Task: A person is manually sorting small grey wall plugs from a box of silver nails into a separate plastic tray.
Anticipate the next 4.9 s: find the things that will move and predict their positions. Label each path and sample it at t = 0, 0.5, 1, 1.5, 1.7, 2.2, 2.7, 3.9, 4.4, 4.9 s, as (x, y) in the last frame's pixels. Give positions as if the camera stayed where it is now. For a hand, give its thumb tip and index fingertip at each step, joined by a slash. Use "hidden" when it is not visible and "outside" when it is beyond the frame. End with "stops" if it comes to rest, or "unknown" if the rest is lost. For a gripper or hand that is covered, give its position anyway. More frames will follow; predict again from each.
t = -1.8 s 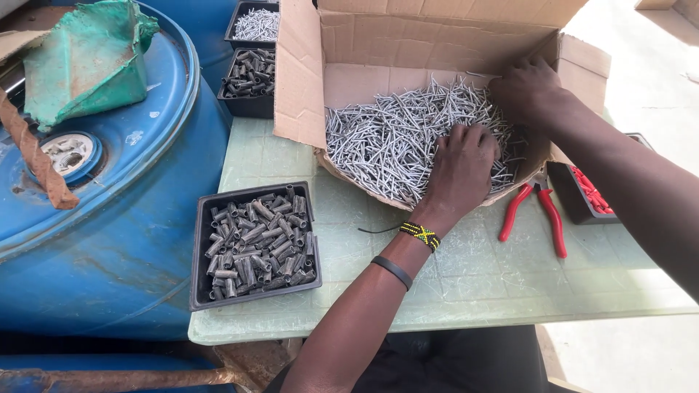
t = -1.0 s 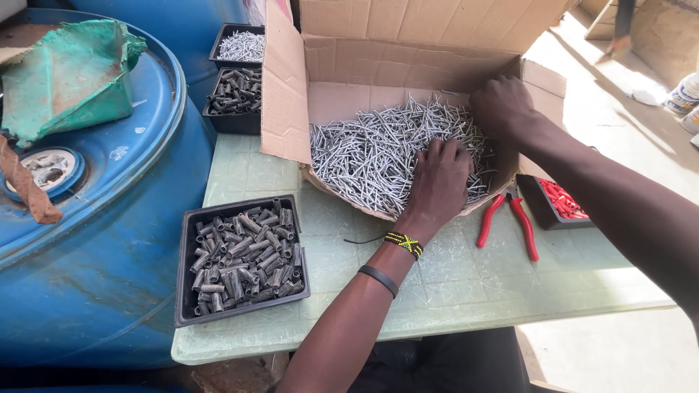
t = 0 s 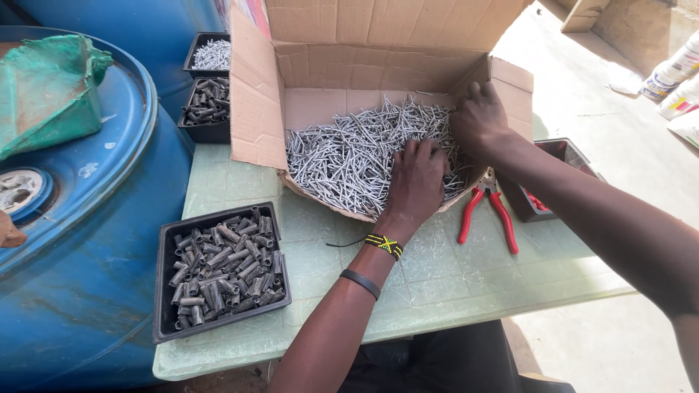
grey wall plug: hidden hidden hidden (454, 99) (450, 103) (396, 163) (183, 237) hidden hidden hidden
left hand: (437, 177)/(441, 177) (438, 177)/(443, 178) (440, 177)/(443, 179) (442, 173)/(445, 173) (437, 160)/(447, 145) (440, 162)/(438, 166) (442, 170)/(451, 163) (434, 174)/(443, 173) (435, 171)/(441, 173) (441, 170)/(450, 149)
right hand: (464, 125)/(462, 124) (464, 119)/(466, 119) (459, 115)/(461, 119) (451, 110)/(444, 100) (446, 116)/(441, 100) (409, 177)/(383, 159) (201, 244)/(177, 228) (482, 116)/(461, 108) (449, 156)/(425, 112) (442, 97)/(444, 93)

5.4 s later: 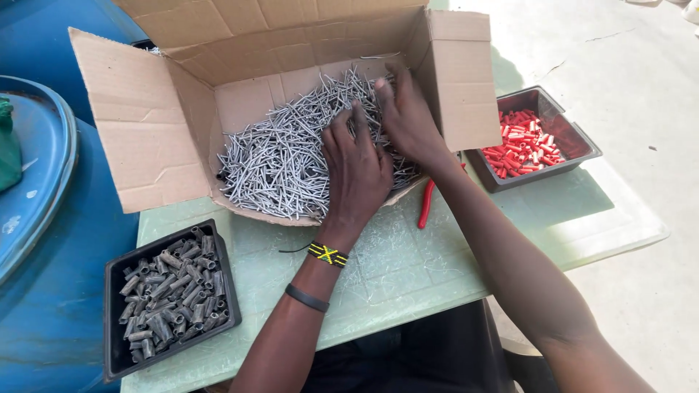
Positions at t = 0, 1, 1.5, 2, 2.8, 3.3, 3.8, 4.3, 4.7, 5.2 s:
handful of silver nails: hidden (354, 85) (313, 70) (338, 97) (327, 76) (320, 76) hidden hidden hidden hidden
left hand: (378, 145)/(360, 101) (379, 104)/(374, 94) (302, 62)/(299, 61) (387, 144)/(385, 114) (368, 114)/(357, 113) (324, 85)/(312, 72) (380, 159)/(371, 144) (336, 144)/(342, 143) (321, 155)/(327, 158) (320, 169)/(330, 161)
right hand: (381, 80)/(385, 66) (430, 61)/(406, 50) (429, 60)/(408, 50) (421, 60)/(398, 54) (417, 58)/(387, 60) (404, 63)/(381, 66) (361, 109)/(356, 110) (362, 115)/(357, 118) (360, 130)/(362, 127) (355, 137)/(357, 140)

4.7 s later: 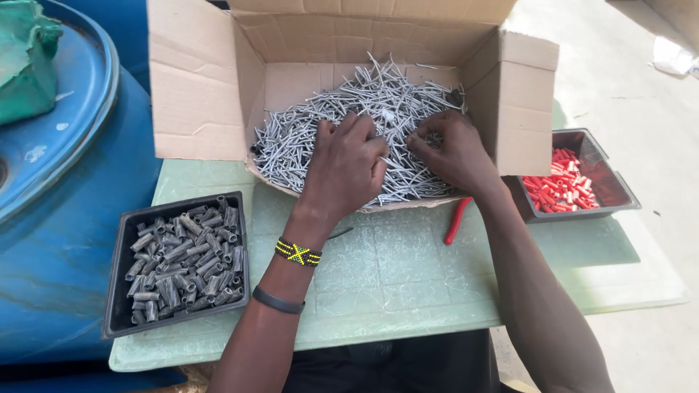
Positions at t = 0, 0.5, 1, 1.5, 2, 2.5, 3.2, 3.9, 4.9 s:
red wall plug: hidden hidden hidden hidden hidden (415, 141) (586, 150) hidden hidden
left hand: (374, 154)/(378, 159) (368, 168)/(378, 162) (368, 169)/(379, 162) (368, 170)/(380, 162) (370, 169)/(380, 161) (372, 170)/(381, 161) (379, 177)/(378, 166) (372, 173)/(373, 168) (371, 173)/(374, 166)
right hand: (413, 138)/(414, 135) (408, 144)/(407, 147) (421, 144)/(418, 150) (424, 146)/(411, 144) (420, 161)/(411, 150) (418, 140)/(419, 144) (601, 149)/(588, 146) (412, 176)/(411, 169) (398, 172)/(397, 148)

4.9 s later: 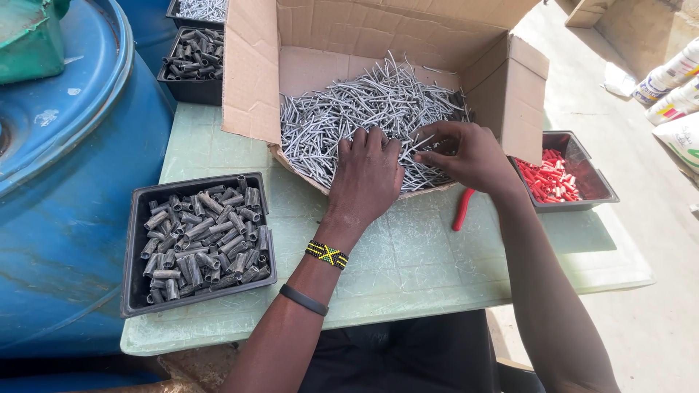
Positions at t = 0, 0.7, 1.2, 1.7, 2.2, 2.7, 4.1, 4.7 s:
grey wall plug: (428, 150) (426, 150) (426, 97) (233, 193) hidden hidden hidden hidden
grey wall plug: hidden hidden hidden hidden hidden hidden (430, 152) (444, 115)
left hand: (393, 159)/(394, 153) (393, 158)/(393, 156) (398, 165)/(394, 153) (395, 158)/(392, 154) (396, 156)/(392, 158) (396, 160)/(392, 157) (399, 137)/(395, 137) (381, 135)/(382, 129)
right hand: (419, 159)/(417, 137) (417, 161)/(423, 144) (421, 103)/(429, 88) (249, 201)/(241, 190) (308, 164)/(307, 159) (429, 150)/(425, 144) (426, 158)/(425, 152) (446, 113)/(437, 119)

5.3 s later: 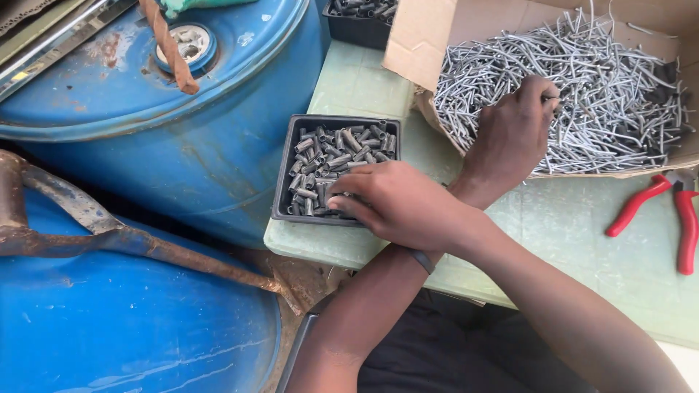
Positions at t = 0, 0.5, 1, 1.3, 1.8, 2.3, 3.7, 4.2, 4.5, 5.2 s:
grey wall plug: (329, 198) (286, 185) hidden hidden hidden hidden hidden hidden hidden hidden
grey wall plug: (549, 98) (551, 99) (557, 93) (561, 89) (424, 144) (336, 166) hidden hidden hidden hidden
left hand: (552, 105)/(550, 97) (549, 106)/(550, 110) (546, 114)/(546, 122) (572, 89)/(551, 101) (558, 92)/(549, 106) (555, 106)/(547, 117) (556, 113)/(547, 118) (558, 114)/(549, 119) stops
right hand: (332, 207)/(334, 198) (320, 184)/(282, 180) (455, 122)/(428, 111) (573, 122)/(574, 87) (445, 144)/(435, 138) (358, 174)/(342, 172) (659, 89)/(662, 83) (675, 50)/(643, 56) (672, 76)/(669, 83) (659, 76)/(663, 85)

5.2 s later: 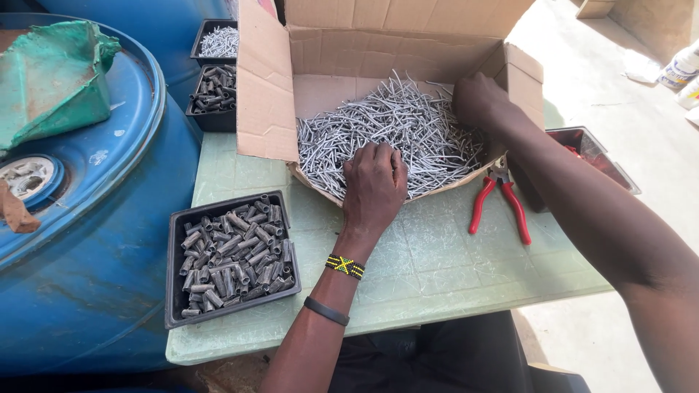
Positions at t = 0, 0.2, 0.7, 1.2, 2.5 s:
grey wall plug: hidden (450, 101) (454, 108) (292, 194) (175, 221)
right hand: (458, 109)/(463, 114) (449, 96)/(463, 110) (458, 109)/(461, 105) (296, 208)/(294, 191) (205, 215)/(191, 221)

